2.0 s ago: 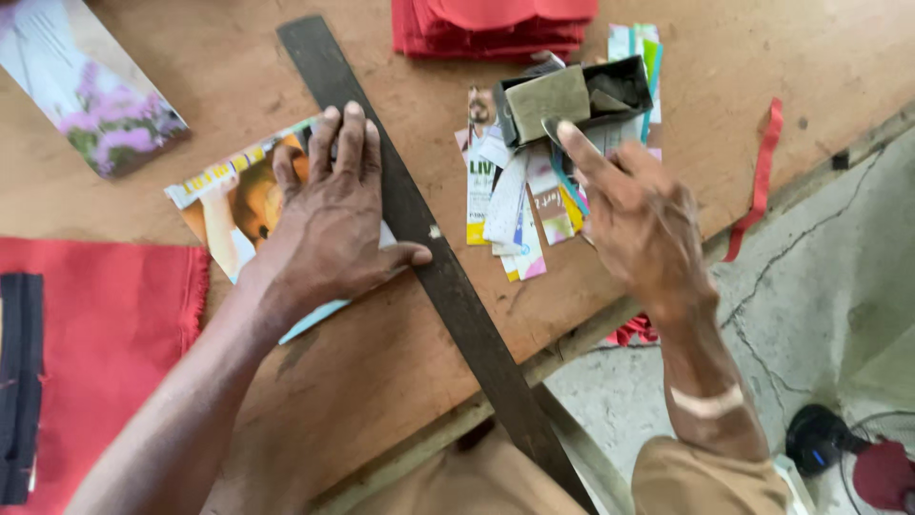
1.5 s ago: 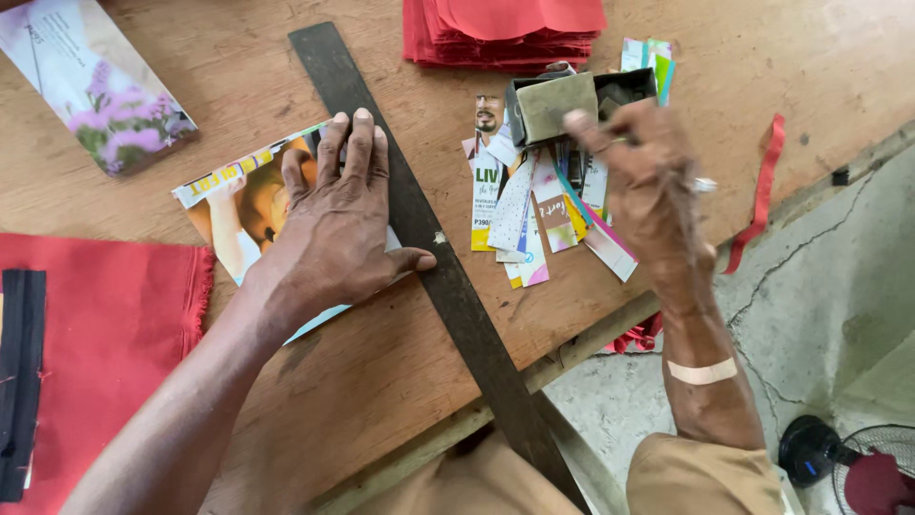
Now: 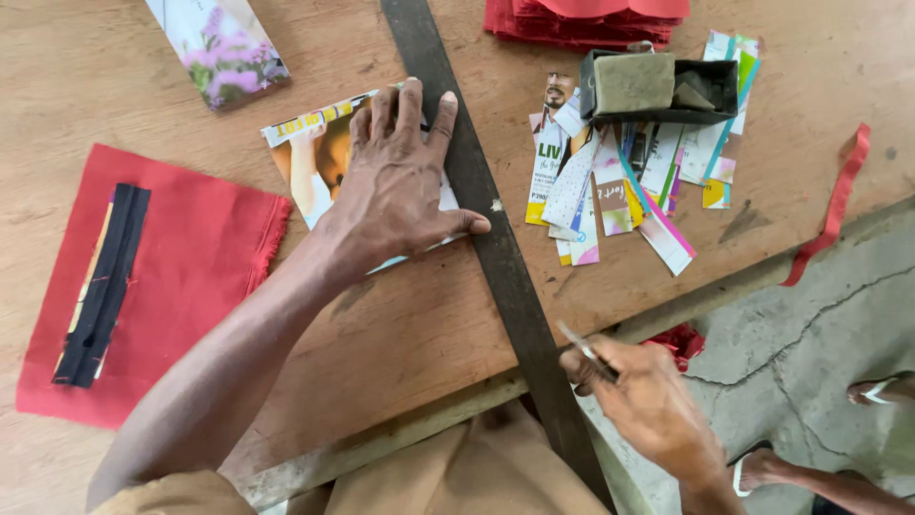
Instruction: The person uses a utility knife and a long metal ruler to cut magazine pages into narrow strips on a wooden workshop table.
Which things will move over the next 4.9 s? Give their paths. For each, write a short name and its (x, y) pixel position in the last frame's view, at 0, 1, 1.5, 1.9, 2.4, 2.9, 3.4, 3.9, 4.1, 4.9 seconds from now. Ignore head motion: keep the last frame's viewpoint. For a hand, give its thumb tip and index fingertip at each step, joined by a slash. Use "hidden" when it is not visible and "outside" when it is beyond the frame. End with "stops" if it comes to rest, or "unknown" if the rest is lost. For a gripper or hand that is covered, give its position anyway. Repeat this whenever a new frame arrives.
utility knife: (593, 358) (587, 387) (605, 427) (581, 390) (574, 390) (577, 377) stops
long dark metal ruler: (505, 267) (484, 273) (481, 267) (483, 258) (475, 260) stops
magazine pages with a smiling face: (369, 176) (388, 171) stops
left hand: (481, 234)/(436, 105) (428, 203)/(417, 100) (427, 199)/(415, 99) (426, 203)/(417, 103) (429, 206)/(408, 103) (427, 207)/(405, 105) (430, 204)/(406, 99) (432, 203)/(406, 99) stops
right hand: (567, 353)/(578, 352) (549, 391)/(550, 379) (573, 444)/(568, 426) (555, 402)/(552, 399) (544, 403)/(545, 380) (546, 387)/(541, 370) (545, 391)/(540, 369) (542, 390)/(538, 369) (545, 389)/(541, 369) (540, 389)/(533, 368)

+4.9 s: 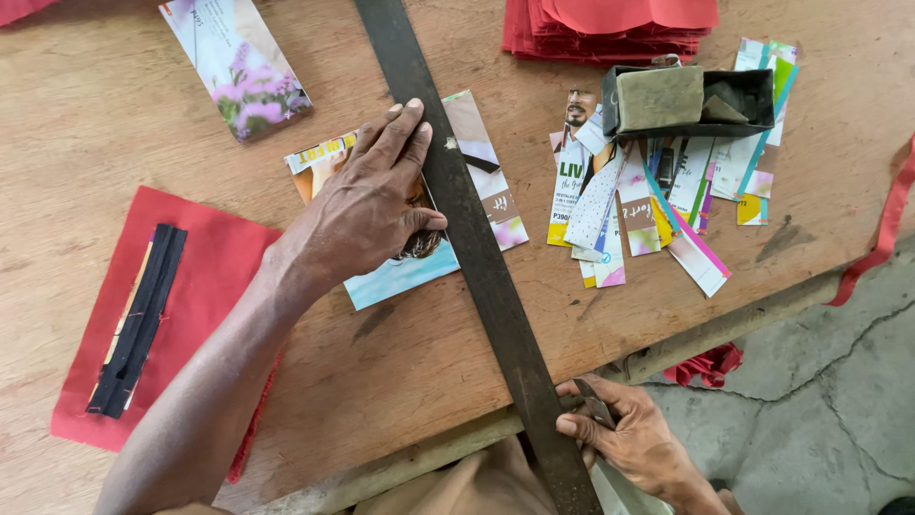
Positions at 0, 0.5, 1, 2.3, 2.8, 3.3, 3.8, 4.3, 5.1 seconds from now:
utility knife: (596, 406) (599, 407) (599, 406) (606, 399) (608, 399) (663, 326) (493, 104) (534, 329) (535, 330)
left hand: (449, 225)/(420, 125) (450, 227)/(420, 125) (479, 242)/(415, 127) (481, 252)/(415, 127) (482, 254)/(419, 129) (476, 252)/(418, 117) (475, 248)/(425, 108) (474, 244)/(422, 109) (478, 252)/(422, 111)
right hand: (560, 419)/(553, 395) (564, 421)/(558, 395) (563, 419)/(560, 395) (569, 416)/(564, 393) (575, 419)/(567, 392) (628, 346)/(627, 333) (465, 121)/(493, 87) (484, 364)/(539, 306) (488, 365)/(539, 314)

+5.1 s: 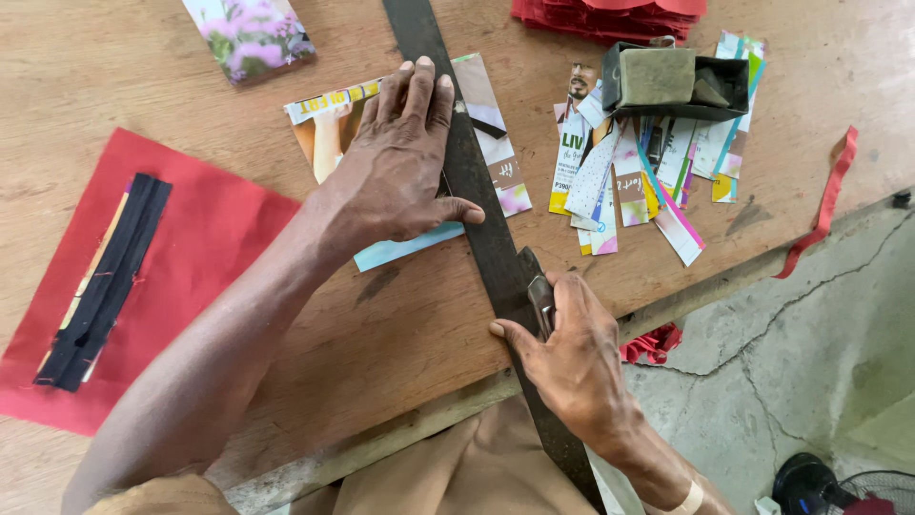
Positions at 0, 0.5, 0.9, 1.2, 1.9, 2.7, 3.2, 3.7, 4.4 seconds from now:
utility knife: (539, 293) (542, 295) (526, 95) (470, 53) (446, 79) (456, 100) (474, 163) (504, 237) (474, 70)
left hand: (485, 219)/(436, 73) (482, 224)/(437, 74) (476, 215)/(432, 71) (475, 210)/(430, 63) (474, 217)/(431, 75) (462, 218)/(440, 142) (466, 219)/(431, 147) (465, 220)/(434, 157) (477, 223)/(436, 134)
right hand: (492, 328)/(542, 278) (493, 327)/(541, 279) (520, 112)/(512, 71) (475, 76)/(472, 69) (444, 99)/(445, 69) (472, 126)/(477, 99) (489, 182)/(488, 162) (510, 261)/(507, 215) (469, 82)/(463, 47)

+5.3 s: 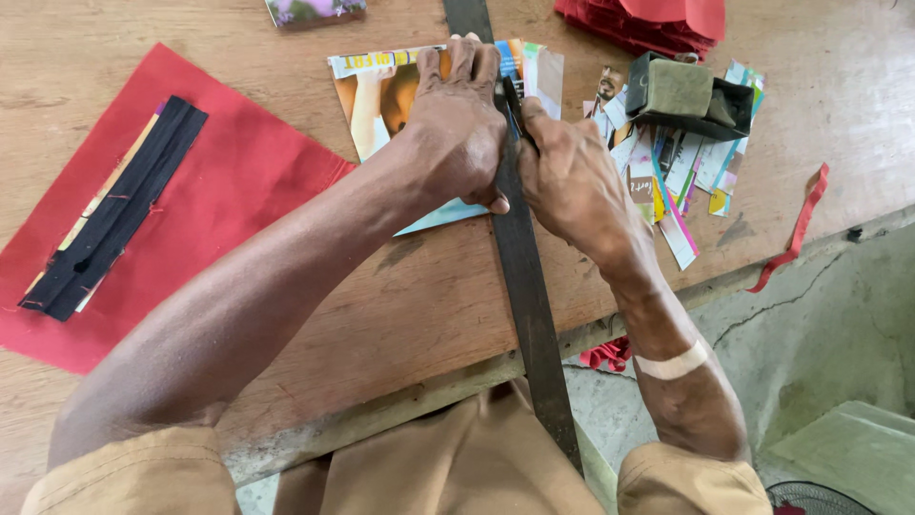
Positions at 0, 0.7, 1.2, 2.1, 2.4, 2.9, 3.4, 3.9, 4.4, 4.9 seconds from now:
utility knife: (518, 117) (550, 252) (536, 57) (528, 125) (543, 198) (616, 175) (546, 65) (514, 70) (530, 146) (559, 264)
bunch of narrow magazine strips: (545, 86) (545, 86) (545, 86) (545, 86) (545, 86) (545, 86) (565, 162) (554, 120) stops
left hand: (491, 218)/(477, 135) (501, 220)/(472, 128) (505, 219)/(484, 90) (498, 220)/(478, 106) (499, 219)/(477, 104) (506, 222)/(483, 78) (502, 219)/(485, 88) (507, 222)/(486, 83) (498, 223)/(473, 107) (503, 219)/(476, 98)
right hand: (530, 136)/(526, 140) (555, 269)/(555, 227) (526, 63)/(522, 48) (532, 147)/(539, 108) (549, 225)/(551, 186) (588, 198)/(606, 161) (551, 87)/(545, 68) (524, 86)/(538, 68) (547, 174)/(547, 163) (577, 302)/(582, 254)

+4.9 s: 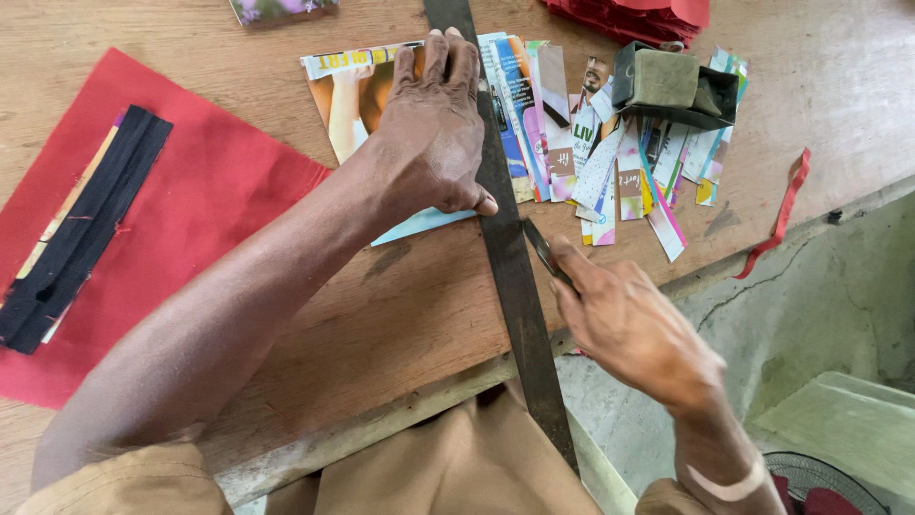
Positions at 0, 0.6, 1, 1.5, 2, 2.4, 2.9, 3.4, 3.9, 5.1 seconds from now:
utility knife: (546, 256) (556, 74) (521, 62) (496, 58) (528, 193) (581, 154) (556, 66) (520, 51) (500, 68) (563, 63)
bunch of narrow magazine strips: (539, 122) (544, 131) (555, 182) (555, 182) (555, 182) (555, 182) (548, 125) (558, 181) (558, 181) (550, 127)
left hand: (488, 212)/(456, 88) (490, 217)/(465, 60) (487, 217)/(463, 82) (492, 217)/(468, 66) (490, 212)/(459, 69) (492, 216)/(464, 57) (493, 218)/(471, 52) (497, 218)/(474, 53) (483, 217)/(465, 72) (490, 215)/(469, 50)
right hand: (565, 293)/(569, 244) (521, 109)/(566, 70) (529, 76)/(521, 57) (498, 73)/(507, 65) (539, 218)/(537, 196) (560, 176)/(577, 152) (527, 103)/(568, 83) (519, 58)/(519, 60) (501, 94)/(510, 82) (517, 106)/(578, 80)

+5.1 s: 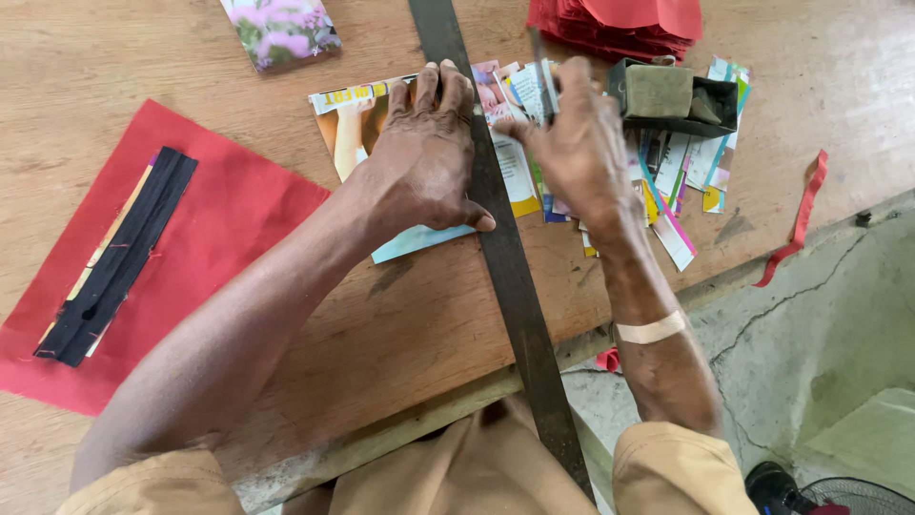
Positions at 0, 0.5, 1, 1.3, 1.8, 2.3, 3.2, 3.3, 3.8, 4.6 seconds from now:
utility knife: (545, 79) (490, 79) (487, 97) (538, 133) (553, 119) (565, 220) (571, 154) (573, 155) (572, 154) (585, 360)
long dark metal ruler: (505, 260) (505, 260) (505, 260) (505, 260) (505, 260) (514, 269) (514, 234) (514, 234) (514, 234) (508, 254)
magazine pages with a smiling face: (405, 167) (405, 167) (405, 167) (405, 167) (405, 167) (410, 167) (428, 171) (426, 169) (424, 166) (441, 162)
bunch of narrow magazine strips: (540, 140) (549, 193) (549, 193) (533, 136) (539, 146) (565, 134) stops
left hand: (487, 229)/(456, 75) (482, 235)/(453, 97) (479, 231)/(443, 100) (478, 232)/(446, 103) (490, 229)/(460, 79) (501, 198)/(461, 93) (438, 188)/(421, 104) (430, 194)/(418, 109) (431, 192)/(419, 102) (398, 211)/(429, 141)
right hand: (504, 123)/(562, 93) (494, 98)/(501, 114) (510, 119)/(532, 144) (526, 160)/(551, 151) (516, 138)/(557, 117) (529, 242)/(552, 239) (531, 179)/(541, 184) (535, 176)/(543, 182) (533, 176)/(541, 184) (564, 389)/(560, 373)

